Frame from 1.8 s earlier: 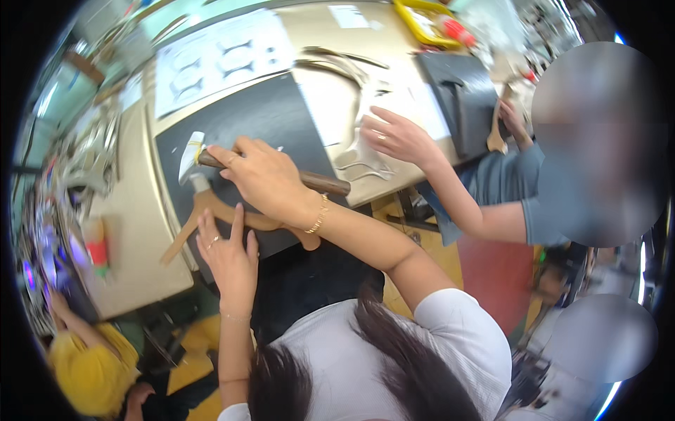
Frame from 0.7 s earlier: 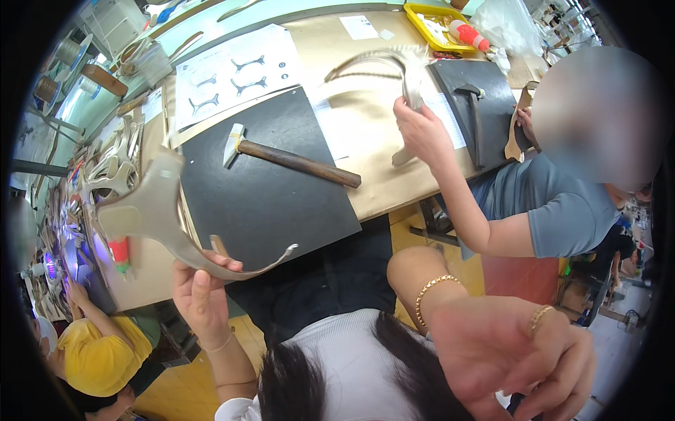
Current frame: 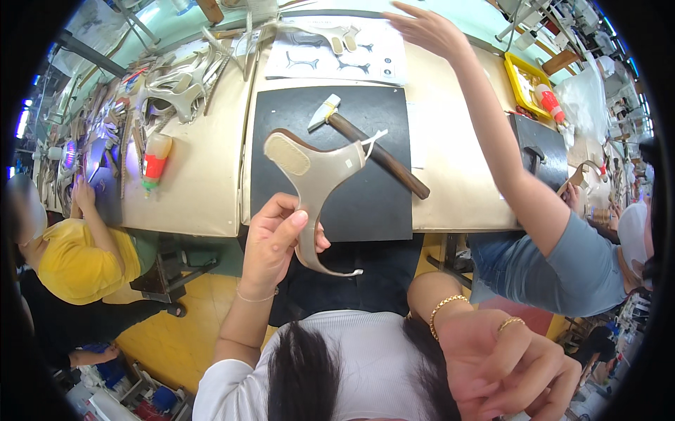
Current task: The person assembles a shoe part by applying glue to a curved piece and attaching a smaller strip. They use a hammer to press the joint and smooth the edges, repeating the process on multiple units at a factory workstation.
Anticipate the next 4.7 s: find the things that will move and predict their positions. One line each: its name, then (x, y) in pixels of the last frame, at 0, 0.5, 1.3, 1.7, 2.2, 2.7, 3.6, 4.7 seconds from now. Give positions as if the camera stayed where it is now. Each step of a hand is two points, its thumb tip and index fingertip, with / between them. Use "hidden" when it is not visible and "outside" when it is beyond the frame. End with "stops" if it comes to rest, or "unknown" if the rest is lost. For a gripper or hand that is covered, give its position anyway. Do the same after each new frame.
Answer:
curved gold shoe upper with tan backing: (311, 200) (321, 217) (343, 236) (330, 216) (335, 222) (327, 224) stops
stack of curved gold shoe uppers: (314, 31) (314, 31) (314, 31) (314, 31) (274, 15) (92, 79) (116, 97) (119, 122)
left hand: (299, 213)/(304, 205) (308, 217)/(318, 217) (330, 218)/(333, 208) (285, 42)/(296, 47) (301, 16)/(303, 16) (130, 79)/(115, 79) (146, 119)/(141, 116) (148, 125)/(140, 106)
right hand: outside outside (381, 201)/(379, 195) (377, 187)/(374, 195) (387, 194)/(387, 200) (385, 194)/(383, 199) stops

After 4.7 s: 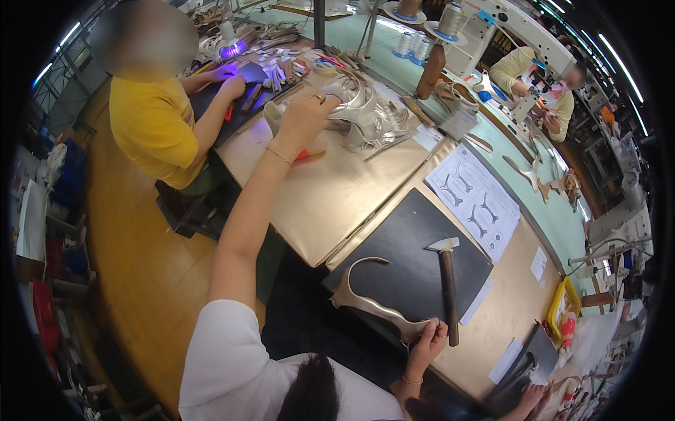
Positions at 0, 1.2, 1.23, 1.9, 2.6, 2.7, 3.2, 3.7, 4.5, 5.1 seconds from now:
curved gold shoe upper with tan backing: (376, 308) (374, 309) (374, 309) (387, 309) (409, 296) (410, 294) (408, 293) (413, 301) (431, 303) (439, 313)
stack of curved gold shoe uppers: (337, 105) (321, 113) (321, 113) (401, 100) (401, 100) (401, 100) hidden hidden hidden hidden
left hand: (324, 117)/(336, 100) (296, 133)/(296, 111) (296, 131)/(295, 109) (390, 277)/(400, 240) (412, 299)/(409, 300) (416, 289)/(413, 293) (418, 283)/(414, 290) (418, 291)/(411, 300) (430, 291)/(429, 291) (414, 337)/(414, 325)
right hand: (432, 322)/(427, 323) (431, 322)/(426, 323) (431, 322)/(426, 323) (430, 314)/(425, 312) (485, 315)/(464, 295) (484, 316)/(464, 296) (450, 303)/(449, 297) (464, 304)/(464, 297) (420, 318)/(421, 309) (442, 322)/(434, 315)

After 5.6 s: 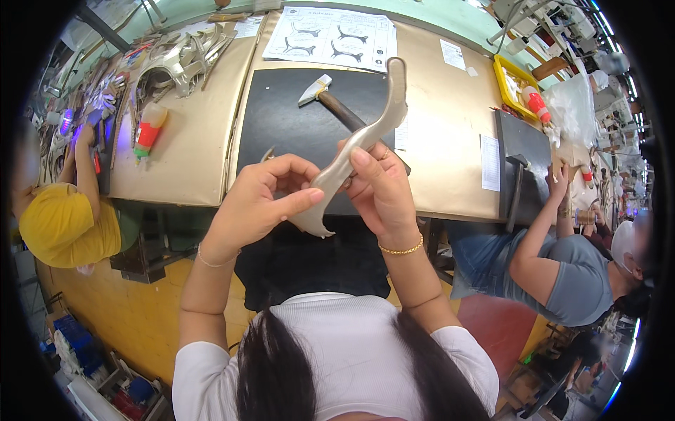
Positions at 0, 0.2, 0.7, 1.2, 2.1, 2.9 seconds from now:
curved gold shoe upper with tan backing: (346, 160) (345, 161) (339, 151) (310, 140) (318, 154) (313, 141)
left hand: (322, 193)/(322, 181) (326, 191)/(325, 181) (316, 183)/(314, 164) (289, 150)/(289, 119) (300, 149)/(305, 141) (309, 149)/(309, 135)
right hand: (358, 153)/(340, 144) (349, 158)/(339, 148) (342, 161)/(334, 157) (349, 153)/(352, 143) (339, 183)/(344, 177) (345, 178)/(358, 170)

